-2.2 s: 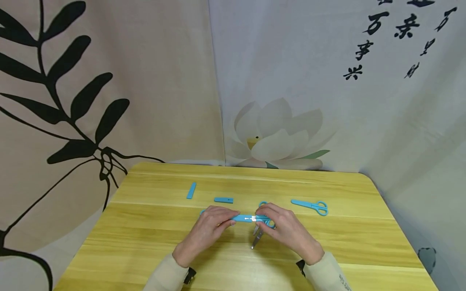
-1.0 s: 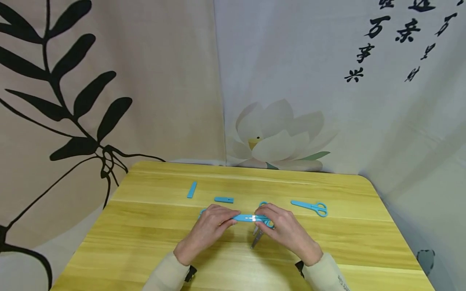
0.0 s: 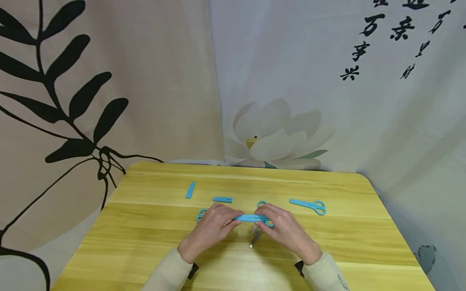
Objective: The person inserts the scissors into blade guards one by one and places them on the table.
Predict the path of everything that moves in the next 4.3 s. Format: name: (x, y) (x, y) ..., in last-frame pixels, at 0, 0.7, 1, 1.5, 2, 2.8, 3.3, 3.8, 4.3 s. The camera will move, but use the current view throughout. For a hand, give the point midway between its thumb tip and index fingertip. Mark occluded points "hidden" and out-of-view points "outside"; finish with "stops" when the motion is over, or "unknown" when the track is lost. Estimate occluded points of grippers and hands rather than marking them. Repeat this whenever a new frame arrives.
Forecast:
blue-handled scissors: (261, 219) (289, 213) (303, 214) (317, 220) (319, 223) stops
blue blade guard: (246, 218) (272, 209) (285, 211) (299, 217) (301, 222) stops
left hand: (239, 219) (228, 214) (216, 215) (203, 216) (193, 219) (192, 217) (188, 209) (190, 198) (189, 198)
right hand: (251, 221) (281, 213) (294, 216) (309, 221) (309, 224) (307, 225) (306, 220) (294, 218) (280, 216)

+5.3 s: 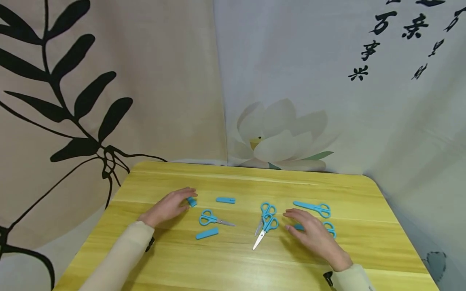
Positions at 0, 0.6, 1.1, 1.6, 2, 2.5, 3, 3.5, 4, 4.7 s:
blue-handled scissors: (265, 230) (265, 230) (265, 230) (272, 237) (272, 236) (272, 236) (273, 236) (274, 234) (273, 229) (267, 229)
blue blade guard: (191, 201) (189, 205) (188, 206) (197, 211) (200, 218) (205, 222) (210, 224) (220, 226) (226, 226) (231, 226)
left hand: (189, 201) (187, 206) (187, 208) (196, 212) (200, 219) (205, 224) (209, 226) (220, 226) (224, 227) (230, 227)
right hand: (280, 221) (269, 225) (265, 227) (272, 237) (266, 236) (265, 237) (267, 237) (269, 235) (266, 230) (262, 230)

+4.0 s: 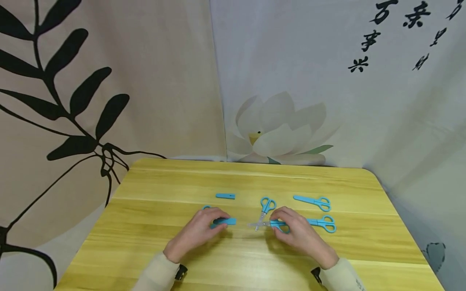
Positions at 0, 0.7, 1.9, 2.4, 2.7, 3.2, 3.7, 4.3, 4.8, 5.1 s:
blue-handled scissors: (273, 224) (268, 223) (263, 220) (262, 219) (262, 219) (261, 219) (260, 219) stops
blue blade guard: (226, 221) (231, 221) (234, 220) (237, 218) stops
left hand: (225, 222) (230, 222) (233, 222) (236, 220) stops
right hand: (267, 225) (262, 225) (257, 221) (255, 221) (256, 221) (254, 221) (252, 221) stops

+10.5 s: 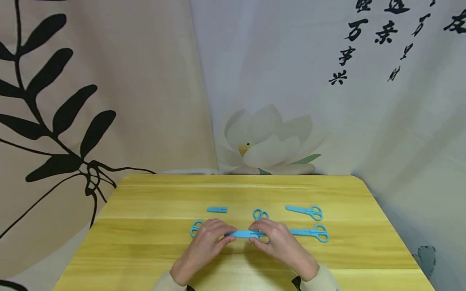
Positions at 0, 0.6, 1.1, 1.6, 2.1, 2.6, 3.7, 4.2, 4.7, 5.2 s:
blue-handled scissors: (254, 234) (260, 239) (291, 241) (316, 248) (320, 252) (318, 253) hidden (320, 254) stops
blue blade guard: (238, 234) (242, 240) (272, 242) (296, 247) (301, 251) (301, 252) (294, 253) hidden hidden hidden
blue-handled scissors: (259, 216) (259, 216) (259, 216) (259, 216) (259, 216) (259, 216) (259, 216) (253, 232) (254, 235) (259, 239)
left hand: (232, 235) (237, 242) (224, 234) (211, 230) (195, 226) (185, 228) (192, 245) (192, 248) (191, 249) (195, 249)
right hand: (245, 235) (251, 240) (280, 243) (304, 248) (308, 251) (308, 253) (272, 226) (249, 220) (250, 228) (254, 234)

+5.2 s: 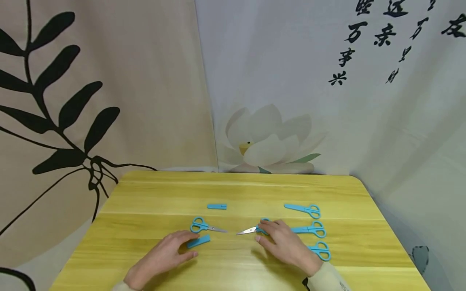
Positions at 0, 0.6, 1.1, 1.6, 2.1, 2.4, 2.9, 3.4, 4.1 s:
blue blade guard: (199, 242) (199, 242) (199, 242) (199, 242) (202, 242) (203, 244) (208, 239) (214, 229) (220, 224)
left hand: (195, 244) (192, 243) (190, 244) (196, 243) (202, 244) (202, 246) (207, 240) (213, 230) (218, 226)

